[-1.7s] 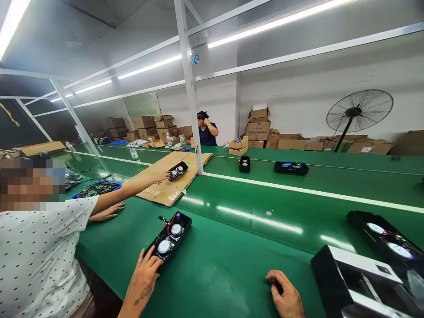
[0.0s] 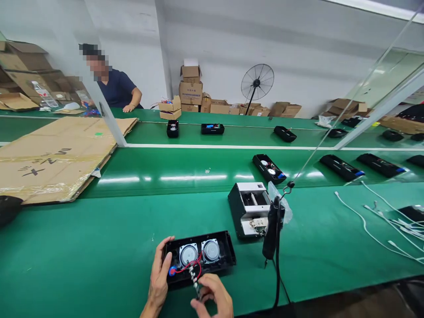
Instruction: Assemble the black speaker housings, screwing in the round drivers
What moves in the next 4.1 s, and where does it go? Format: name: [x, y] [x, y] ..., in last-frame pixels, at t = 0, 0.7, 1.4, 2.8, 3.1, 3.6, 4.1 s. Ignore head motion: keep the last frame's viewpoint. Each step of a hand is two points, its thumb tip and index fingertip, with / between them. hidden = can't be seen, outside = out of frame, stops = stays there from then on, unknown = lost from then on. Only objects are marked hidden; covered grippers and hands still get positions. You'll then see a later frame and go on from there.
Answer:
black speaker housing with two round drivers: [199, 258] [199, 257] [201, 256] [199, 240] stops
left hand: [167, 251]/[170, 239] [182, 258]/[184, 251] [182, 262]/[186, 257] [188, 257]/[179, 250] [189, 250]/[180, 242] [190, 252]/[177, 245] [192, 253]/[177, 246]
right hand: [196, 296]/[197, 283] [199, 294]/[191, 291] [200, 263]/[195, 271] [196, 253]/[187, 241] [193, 249]/[190, 237] stops

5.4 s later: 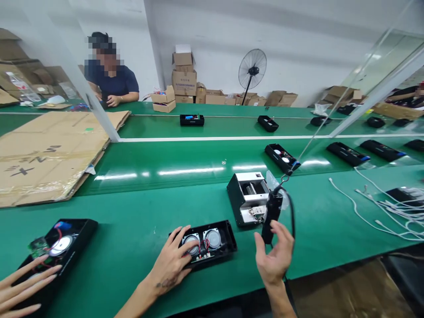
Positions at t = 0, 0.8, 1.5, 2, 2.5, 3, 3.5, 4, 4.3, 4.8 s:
black speaker housing with two round drivers: [204, 245] [208, 237] [209, 238] [208, 238] [208, 239] [208, 236] [208, 237] [205, 237] [205, 238] [208, 238]
black electric screwdriver: [272, 216] [328, 229] [292, 249] [265, 242] [293, 238] [324, 232] [280, 224] [247, 235] [222, 243] [216, 267]
left hand: [193, 264]/[191, 263] [201, 254]/[195, 255] [202, 256]/[196, 255] [203, 257]/[196, 255] [203, 259]/[197, 256] [201, 254]/[196, 253] [202, 257]/[197, 253] [205, 256]/[206, 248] [204, 253]/[209, 240] [199, 248]/[207, 244]
right hand: [257, 231]/[270, 221] [294, 211]/[306, 211] [261, 238]/[267, 234] [237, 236]/[245, 231] unknown

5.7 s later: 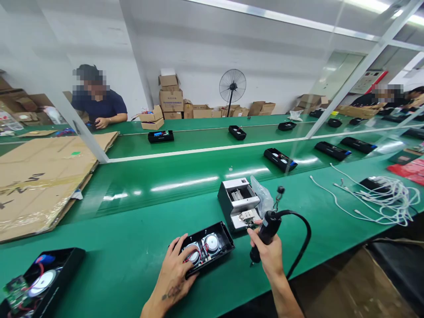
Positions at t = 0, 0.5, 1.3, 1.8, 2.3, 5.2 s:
black speaker housing with two round drivers: [203, 250] [204, 247] [191, 255] [191, 257] [198, 262] [169, 178]
black electric screwdriver: [265, 235] [254, 223] stops
left hand: [194, 266]/[194, 268] [193, 265]/[195, 267] [171, 275]/[175, 259] [171, 275]/[178, 260] [175, 269]/[189, 256] [134, 218]/[137, 218]
right hand: [247, 227]/[254, 224] [224, 262]/[220, 256] [204, 245]/[201, 228] [211, 251]/[206, 241] [225, 251]/[218, 232] unknown

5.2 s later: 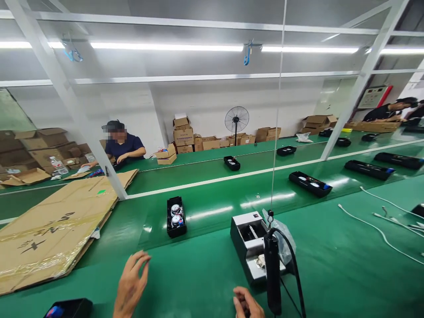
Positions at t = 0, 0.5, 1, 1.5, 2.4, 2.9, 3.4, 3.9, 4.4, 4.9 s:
black speaker housing with two round drivers: [68, 310] [113, 316] outside outside [201, 316] outside outside [194, 317] [193, 312] [196, 311]

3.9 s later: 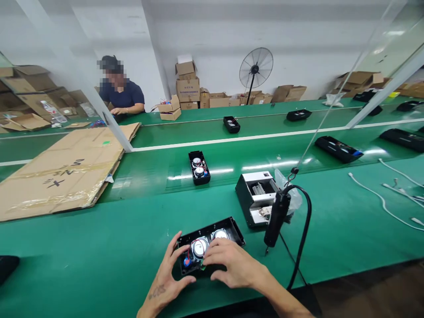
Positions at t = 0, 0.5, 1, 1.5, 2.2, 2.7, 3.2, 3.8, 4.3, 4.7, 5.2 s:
black speaker housing with two round drivers: [209, 248] [209, 248] [211, 246] [212, 245] [212, 245] [212, 246] [210, 245] [211, 245] [212, 245] [211, 234] [208, 232]
left hand: [193, 274]/[187, 246] [191, 271]/[188, 248] [196, 269]/[198, 254] [198, 265]/[201, 263] [196, 265]/[203, 262] [197, 267]/[201, 260] [197, 266]/[201, 253] [198, 264]/[203, 259] [199, 266]/[207, 256] [200, 255]/[196, 253] [200, 247]/[190, 241]
right hand: [208, 272]/[200, 271] [211, 238]/[204, 243] [214, 255]/[204, 262] [219, 261]/[208, 263] [215, 267]/[204, 266] [215, 271]/[202, 264] [217, 235]/[217, 230] [214, 260]/[204, 265] [213, 267]/[203, 265] [210, 252]/[200, 248] [203, 246]/[197, 235]

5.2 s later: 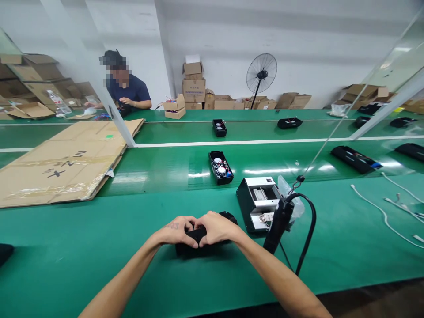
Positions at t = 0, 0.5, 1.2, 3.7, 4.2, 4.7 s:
black speaker housing with two round drivers: [207, 234] [205, 234] [207, 248] [214, 244] [216, 244] [212, 245]
black electric screwdriver: [278, 226] [278, 226] [278, 226] [234, 251] [224, 283] [305, 258]
left hand: [197, 249]/[187, 241] [197, 248]/[188, 241] [199, 270]/[198, 268] [207, 260]/[214, 253] [202, 255]/[210, 255] [201, 259]/[199, 262]
right hand: [200, 247]/[195, 235] [197, 245]/[194, 234] [233, 237]/[218, 237] [205, 252]/[212, 245] [191, 277]/[201, 273] [274, 229]/[282, 231]

